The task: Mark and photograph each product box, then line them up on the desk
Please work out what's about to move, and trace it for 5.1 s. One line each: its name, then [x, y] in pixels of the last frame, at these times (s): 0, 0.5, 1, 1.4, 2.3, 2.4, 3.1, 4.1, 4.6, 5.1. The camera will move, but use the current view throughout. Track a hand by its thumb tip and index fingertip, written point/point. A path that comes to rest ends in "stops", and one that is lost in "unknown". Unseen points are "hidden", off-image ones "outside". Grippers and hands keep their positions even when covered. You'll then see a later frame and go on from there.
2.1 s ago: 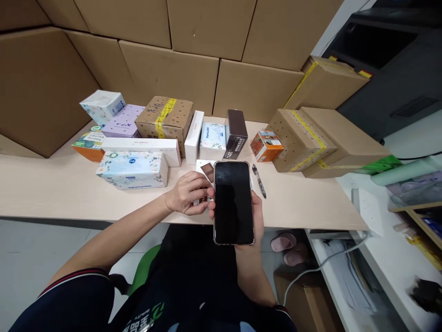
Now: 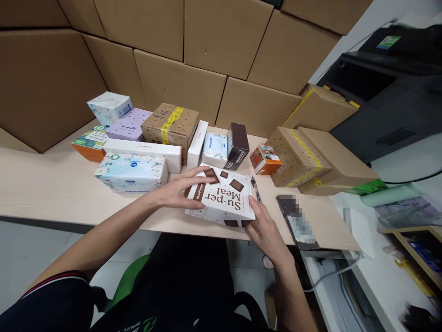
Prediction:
white Super Meal box: [221, 196] [221, 205] [231, 117] [228, 127] stops
small orange and teal box: [265, 160] [265, 160] [265, 160] [265, 160] [279, 153] [283, 164] [223, 189] [224, 187] [223, 185] [226, 187]
left hand: [201, 209]/[214, 181] [196, 185]/[210, 170] [192, 171]/[200, 170] [198, 175]/[204, 171] [204, 180]/[207, 186] [204, 181]/[207, 183] [211, 202]/[220, 173] [211, 201]/[216, 171] [213, 207]/[217, 179] [212, 206]/[221, 183]
right hand: [251, 220]/[248, 196] [238, 231]/[248, 207] [238, 133]/[255, 134] [227, 141]/[245, 136] [276, 164]/[290, 154] [285, 177]/[302, 164] [227, 209]/[240, 184] [234, 205]/[239, 184] [215, 212]/[241, 181] [237, 197]/[233, 187]

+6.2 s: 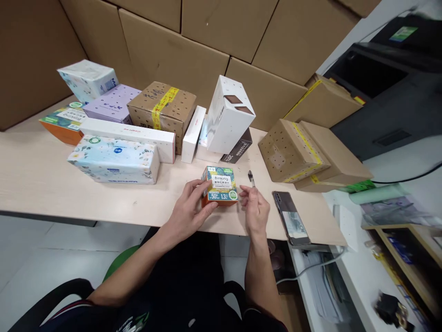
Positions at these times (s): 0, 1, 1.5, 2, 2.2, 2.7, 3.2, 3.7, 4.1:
smartphone in clear case: [290, 219] [290, 219] [290, 219] [290, 219] [290, 219] [290, 219] [290, 219] [287, 209] [289, 213]
black pen: [252, 182] [268, 173] [246, 187] [249, 181] [248, 179] [256, 180] [252, 179] [250, 189] [250, 189]
left hand: [212, 200]/[212, 180] [213, 202]/[217, 191] [212, 201]/[217, 191] [213, 200]/[218, 187] [213, 200]/[218, 188] [213, 200]/[218, 188] stops
right hand: [254, 187]/[240, 186] [267, 169]/[259, 167] [222, 176]/[219, 173] [226, 171]/[226, 180] [224, 171]/[225, 181] [241, 167]/[238, 177] [246, 185]/[249, 187] [274, 206]/[292, 199] [280, 215]/[296, 208]

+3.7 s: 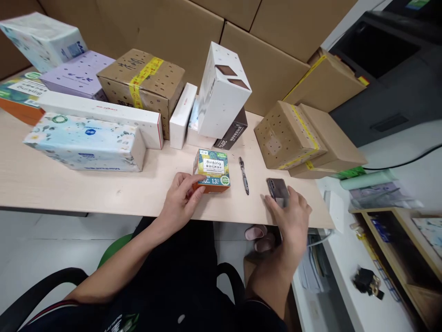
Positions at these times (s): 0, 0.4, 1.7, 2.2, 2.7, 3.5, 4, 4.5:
smartphone in clear case: [280, 196] [280, 200] [206, 197] [208, 198] [238, 205] [278, 214] stops
small orange and teal box: [212, 170] [211, 172] [192, 164] [191, 164] [204, 170] [206, 174] [225, 173] [248, 132]
left hand: [200, 188]/[205, 178] [201, 188]/[205, 178] [194, 185]/[197, 192] [197, 187]/[198, 192] [201, 191]/[207, 182] [191, 197]/[201, 172] [189, 195]/[199, 175] [192, 196]/[200, 177]
right hand: [266, 193]/[284, 186] [272, 202]/[288, 195] [227, 178]/[193, 178] [229, 178]/[195, 175] unknown

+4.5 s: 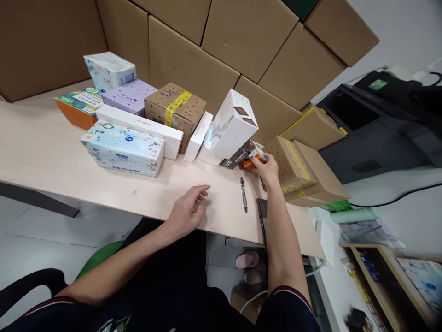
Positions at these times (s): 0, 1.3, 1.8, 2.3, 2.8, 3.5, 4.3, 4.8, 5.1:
black pen: [244, 195] [244, 195] hidden hidden hidden hidden hidden hidden [309, 190]
long dotted cardboard box with yellow tape: [290, 164] hidden [238, 193] [219, 194] [216, 189] [219, 190] [214, 181] [215, 181] [218, 179]

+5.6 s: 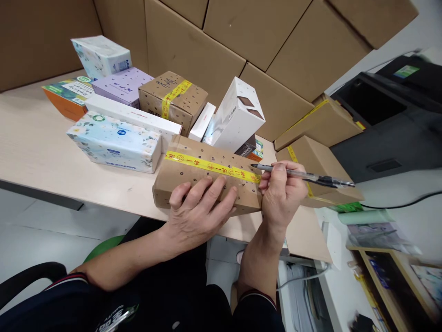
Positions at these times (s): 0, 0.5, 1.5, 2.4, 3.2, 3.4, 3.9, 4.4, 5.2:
smartphone in clear case: [285, 244] [285, 244] [285, 244] [273, 221] [281, 251] hidden [259, 225] [262, 226] [311, 239]
long dotted cardboard box with yellow tape: [209, 177] [209, 175] [211, 183] [209, 187] [204, 186] [198, 184] [194, 183] [196, 182] [205, 187]
left hand: [232, 203]/[235, 190] [231, 203]/[234, 189] [228, 202]/[233, 190] [228, 203]/[233, 190] [224, 205]/[233, 193] [222, 206]/[234, 196] [223, 207]/[234, 193] [223, 207]/[232, 194] [227, 203]/[233, 191]
right hand: [280, 162]/[273, 169] [274, 160]/[266, 169] [244, 204]/[243, 191] [263, 218]/[282, 214] [298, 210]/[255, 206] [287, 197]/[240, 198] [283, 193]/[250, 184] [288, 194]/[252, 186] [325, 238]/[304, 211]

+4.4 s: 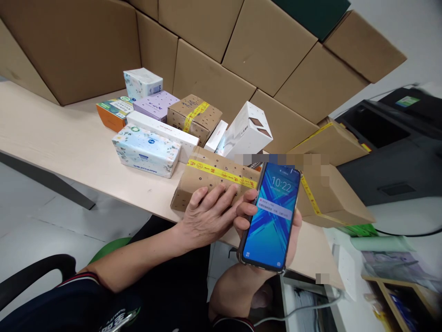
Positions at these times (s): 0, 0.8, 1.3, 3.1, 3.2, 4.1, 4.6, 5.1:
smartphone in clear case: [272, 216] [318, 250] [282, 238] stops
small orange and teal box: [265, 165] [265, 165] [265, 165] [265, 165] [265, 165] [263, 171] [251, 181] [226, 184]
long dotted cardboard box with yellow tape: [218, 182] [225, 187] [228, 188] [295, 175] stops
left hand: [234, 211]/[243, 199] [237, 208]/[244, 197] [238, 209]/[244, 197] [221, 217]/[227, 209] [222, 218]/[228, 210] [222, 217]/[227, 210] [219, 204]/[219, 184] [219, 205]/[214, 176]
right hand: [294, 201]/[262, 192] [332, 252]/[312, 225] [276, 242]/[288, 233] [295, 183]/[326, 187] [293, 178]/[306, 171] [267, 169]/[274, 167] [259, 201]/[267, 177] [224, 206]/[231, 179]

